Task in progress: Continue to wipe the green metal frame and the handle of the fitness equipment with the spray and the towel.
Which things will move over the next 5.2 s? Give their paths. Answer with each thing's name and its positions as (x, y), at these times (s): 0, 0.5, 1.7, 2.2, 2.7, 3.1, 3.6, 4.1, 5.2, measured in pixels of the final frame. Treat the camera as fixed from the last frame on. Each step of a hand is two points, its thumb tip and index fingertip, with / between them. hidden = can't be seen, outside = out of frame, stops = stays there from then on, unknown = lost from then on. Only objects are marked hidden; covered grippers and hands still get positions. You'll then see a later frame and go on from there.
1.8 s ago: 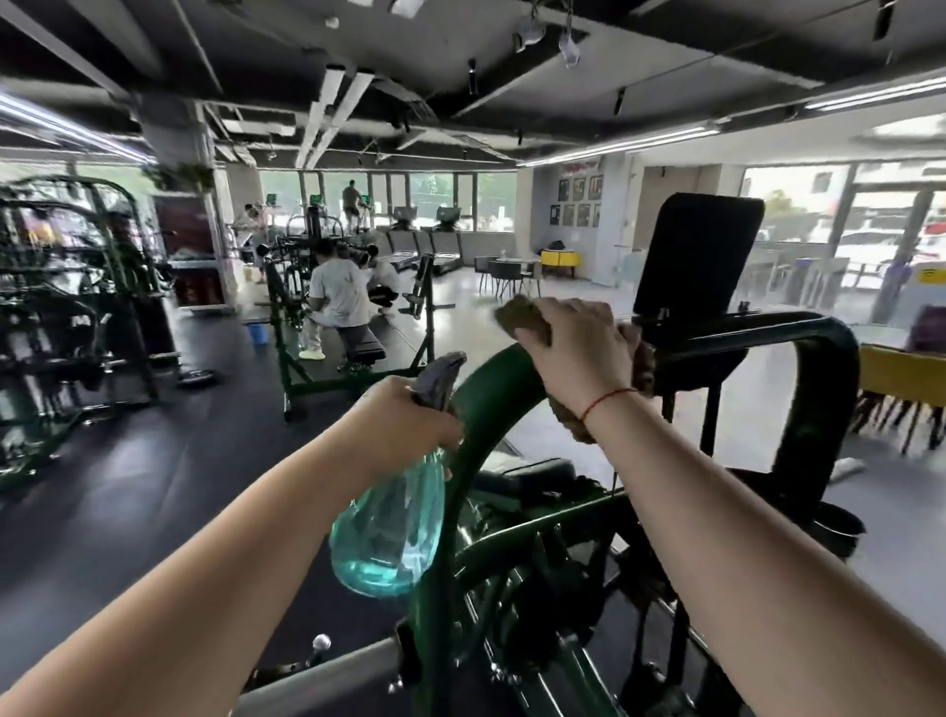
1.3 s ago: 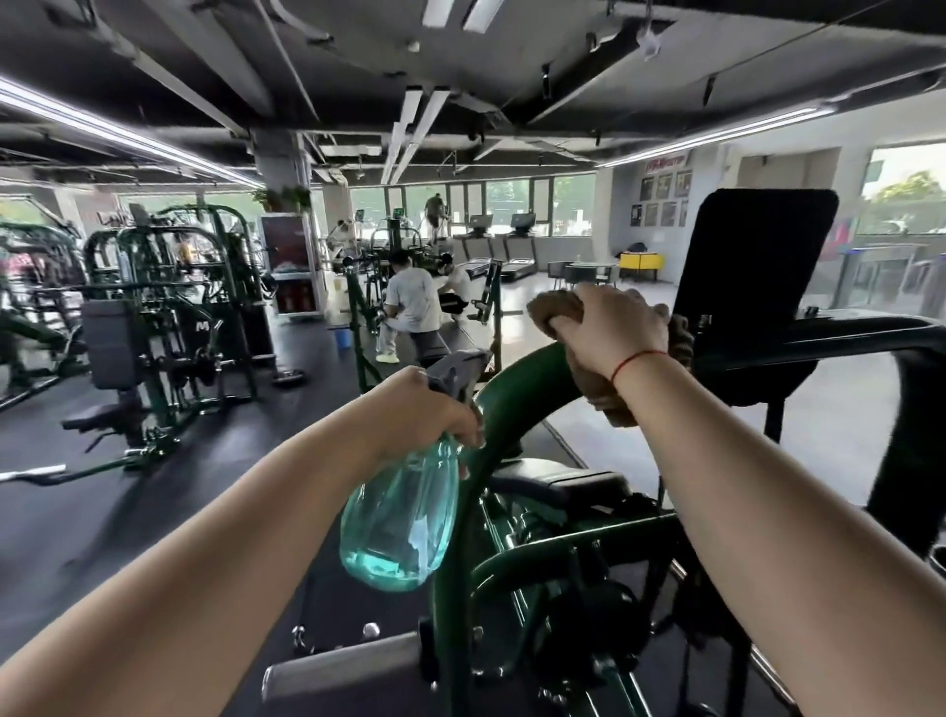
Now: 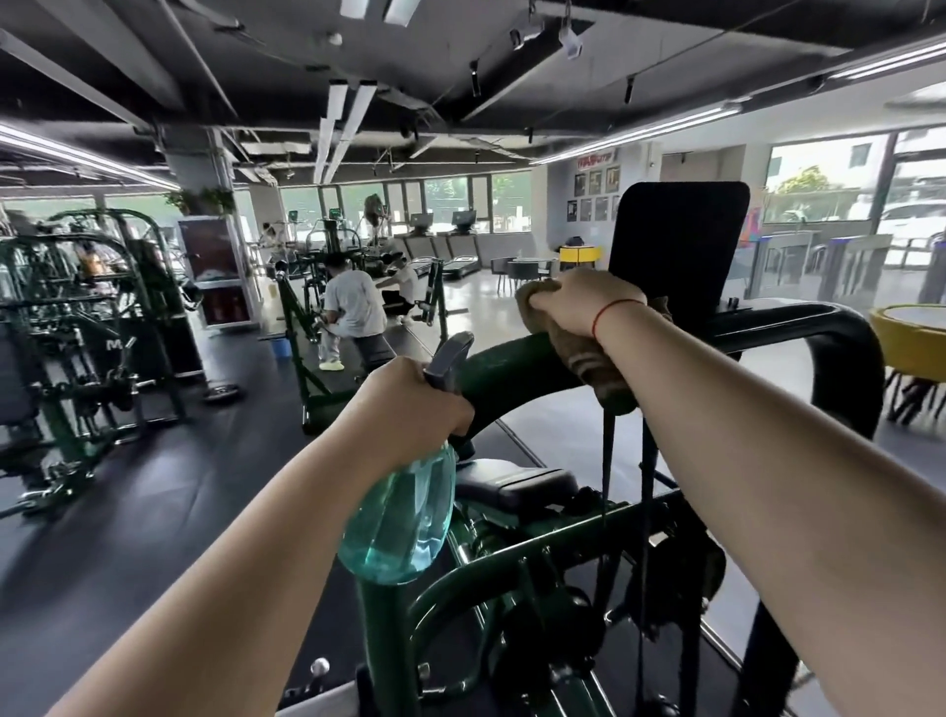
teal spray bottle: (405, 491) (411, 501) (402, 499) (406, 501) (405, 510) (402, 509) (295, 512) (219, 563) (194, 579)
brown towel: (584, 340) (595, 357) (648, 355) (568, 382) (541, 330) (542, 330) (529, 342) (396, 455) (386, 456)
left hand: (460, 418)/(446, 417) (465, 426)/(452, 428) (457, 423)/(457, 424) (447, 425)/(435, 426) (441, 423)/(451, 416) (441, 421)/(448, 422) (341, 465)/(354, 447) (263, 516)/(256, 515) (243, 533)/(261, 532)
right hand: (531, 291)/(554, 299) (565, 331)/(572, 305) (652, 316)/(681, 314) (506, 327)/(534, 322) (491, 338)/(510, 333) (478, 345)/(493, 346) (436, 332)/(480, 330) (354, 471)/(380, 423) (364, 428)/(403, 402)

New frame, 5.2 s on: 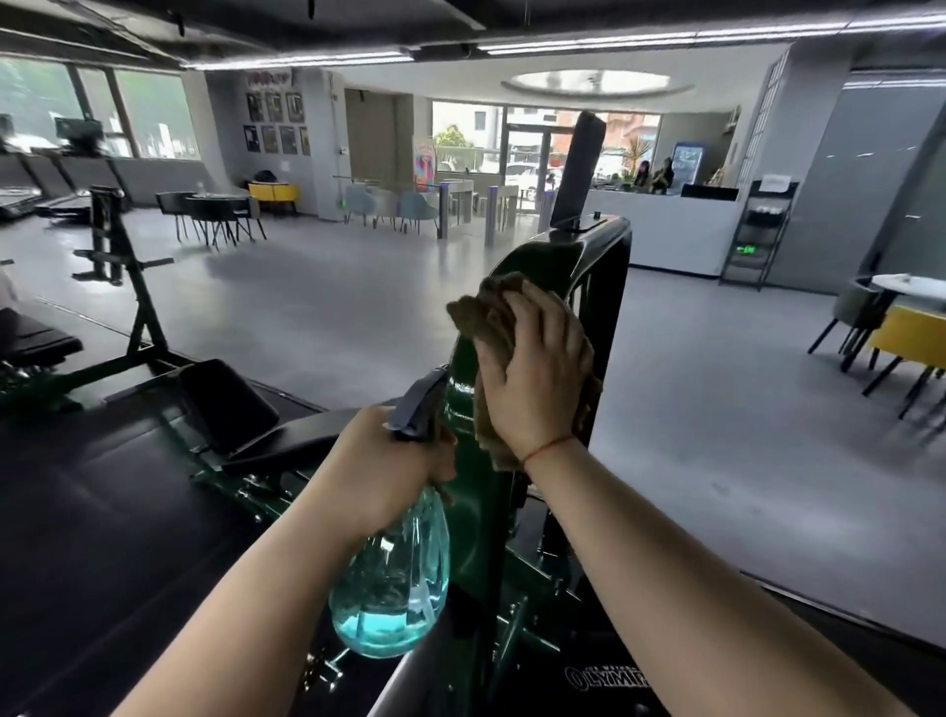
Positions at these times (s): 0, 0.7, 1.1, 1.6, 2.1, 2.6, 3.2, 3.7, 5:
teal spray bottle: (396, 547) (392, 591) (372, 596) (348, 582) (335, 594) (325, 604) (343, 673) (424, 655) (547, 568)
brown towel: (510, 355) (526, 423) (509, 378) (482, 350) (460, 326) (494, 309) (489, 477) (512, 415) (504, 508)
left hand: (448, 466)/(445, 463) (448, 510)/(432, 503) (414, 515)/(421, 507) (396, 490)/(400, 486) (379, 502)/(383, 494) (371, 502)/(380, 496) (409, 582)/(389, 565) (477, 570)/(457, 554) (511, 493)/(515, 505)
right hand: (481, 335)/(503, 303) (542, 384)/(572, 370) (469, 388)/(467, 341) unknown

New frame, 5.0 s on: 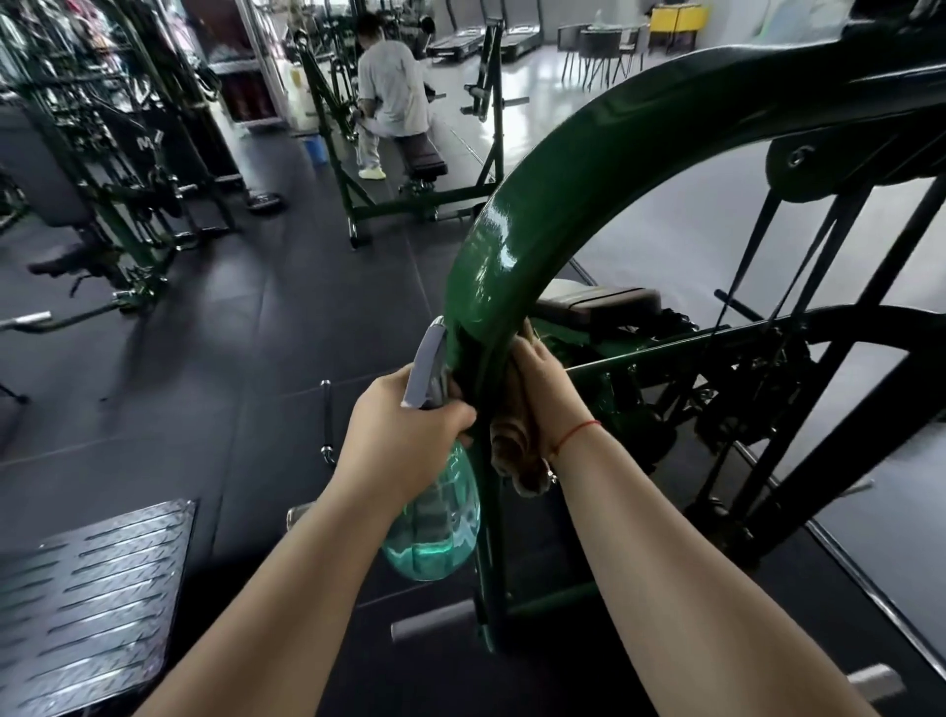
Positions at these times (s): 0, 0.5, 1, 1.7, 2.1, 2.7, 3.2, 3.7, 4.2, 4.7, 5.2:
teal spray bottle: (435, 495) (431, 497) (427, 499) (427, 493) (429, 493) (427, 491) (414, 489) (418, 491) (418, 483) (412, 490) (430, 552)
brown towel: (516, 429) (524, 412) (534, 391) (536, 352) (521, 393) (515, 461) (520, 424) (513, 487) (517, 508) (540, 517) (532, 452)

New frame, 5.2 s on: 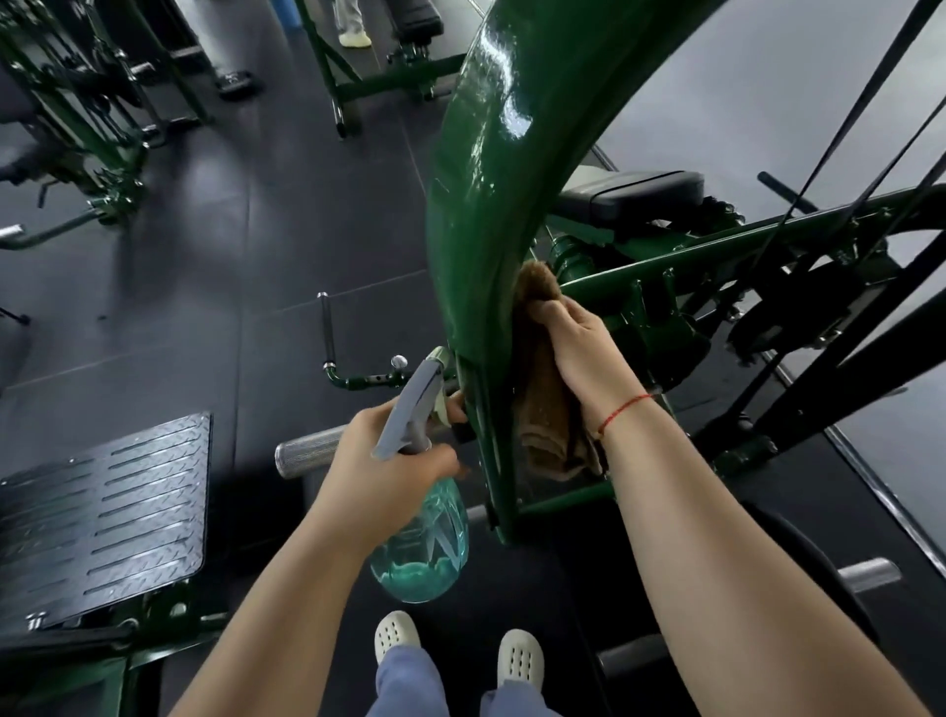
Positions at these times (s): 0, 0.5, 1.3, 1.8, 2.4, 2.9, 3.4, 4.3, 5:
teal spray bottle: (424, 510) (439, 523) (418, 525) (333, 564) (476, 545) (602, 457) (600, 446) (593, 440) (574, 442)
brown towel: (547, 381) (548, 401) (506, 460) (486, 427) (651, 430) (673, 381) (673, 312) (527, 316) (528, 329)
left hand: (452, 458)/(455, 470) (457, 473)/(459, 447) (459, 474)/(454, 457) (379, 503)/(317, 503) (525, 489)/(526, 477) (619, 387)/(614, 389) (611, 372)/(600, 373) (580, 342)/(575, 351) (570, 356)/(568, 359)
right hand: (528, 303)/(511, 310) (538, 349)/(524, 363) (524, 424)/(511, 433) (527, 386)/(504, 379) (683, 383)/(675, 376) (680, 333)/(665, 344) (672, 274)/(678, 254) (524, 356)/(477, 320) (475, 323)/(478, 314)

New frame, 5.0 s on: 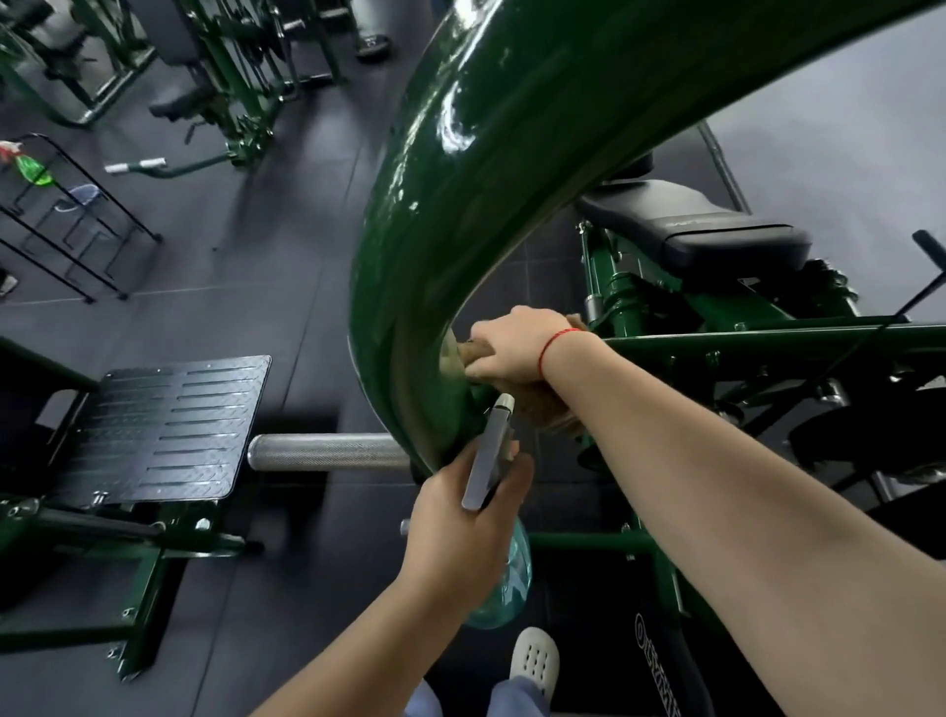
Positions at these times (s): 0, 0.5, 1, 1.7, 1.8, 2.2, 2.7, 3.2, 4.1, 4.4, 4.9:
teal spray bottle: (500, 547) (494, 545) (490, 544) (491, 545) (491, 545) (491, 543) (492, 544) (492, 538) (498, 544) (482, 571) (351, 633)
brown towel: (529, 384) (564, 364) (591, 360) (554, 414) (543, 436) (583, 419) (543, 463) (566, 412) (663, 444) (638, 444) (542, 562)
left hand: (527, 449)/(527, 449) (503, 471)/(508, 471) (505, 473)/(509, 464) (509, 474)/(518, 467) (509, 474)/(518, 461) (507, 475)/(518, 461) (516, 472)/(519, 472) (507, 479)/(510, 492) (515, 477)/(525, 454) (501, 503)/(519, 479) (394, 572)/(408, 555)
right hand: (472, 367)/(482, 354) (522, 330)/(546, 337) (566, 391)/(588, 355) (550, 407)/(568, 394) (533, 424)/(542, 407) (616, 382)/(634, 376) (540, 428)/(545, 413) (591, 384)/(587, 392) (666, 428)/(683, 388) (630, 465)/(631, 419) (545, 545)/(563, 507)

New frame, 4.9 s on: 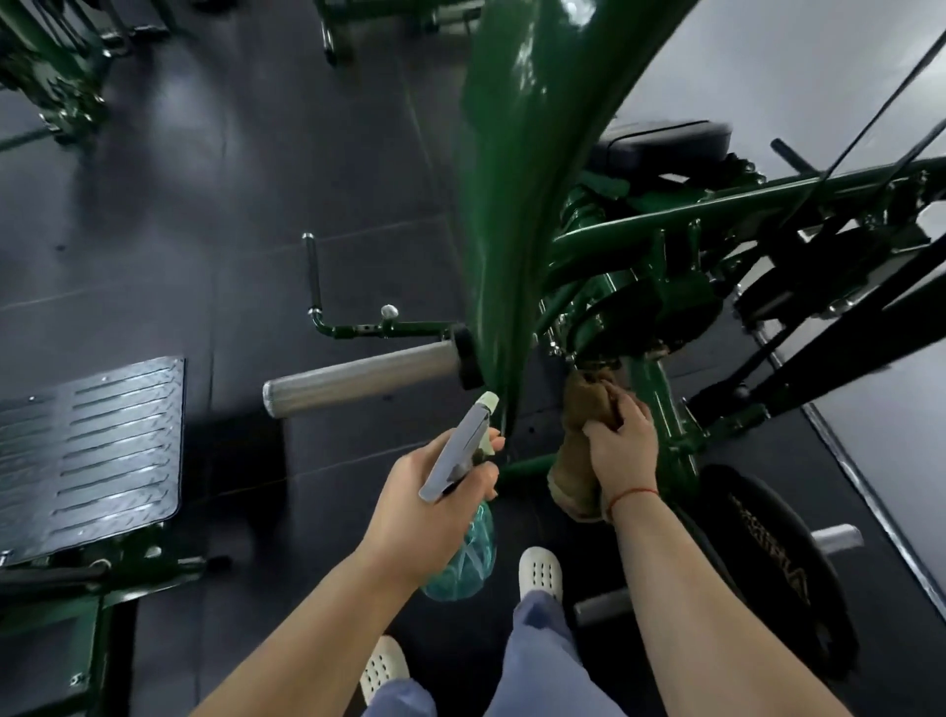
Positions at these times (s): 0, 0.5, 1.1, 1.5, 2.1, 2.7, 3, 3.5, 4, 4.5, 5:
teal spray bottle: (463, 525) (295, 597) (366, 579) (399, 568) (411, 553) (378, 525) (372, 525) (355, 527) (370, 519) (371, 523) (361, 526)
brown towel: (585, 441) (411, 553) (431, 528) (450, 532) (465, 495) (438, 477) (426, 486) (435, 476) (423, 481) (430, 498) (425, 483)
left hand: (486, 459)/(500, 437) (305, 519)/(318, 507) (370, 556)/(369, 508) (404, 541)/(405, 518) (438, 535)/(424, 532) (394, 501)/(391, 497) (389, 502)/(386, 493) (370, 505)/(368, 498) (387, 502)/(387, 492) (391, 508)/(390, 502) (380, 508)/(379, 503)
right hand: (586, 423)/(592, 388) (416, 544)/(439, 509) (408, 537)/(423, 532) (453, 523)/(457, 499) (465, 491)/(467, 468) (425, 491)/(425, 469) (418, 484)/(417, 465) (408, 466)/(413, 474) (415, 487)/(427, 469) (436, 492)/(450, 486) (448, 466)/(432, 465)

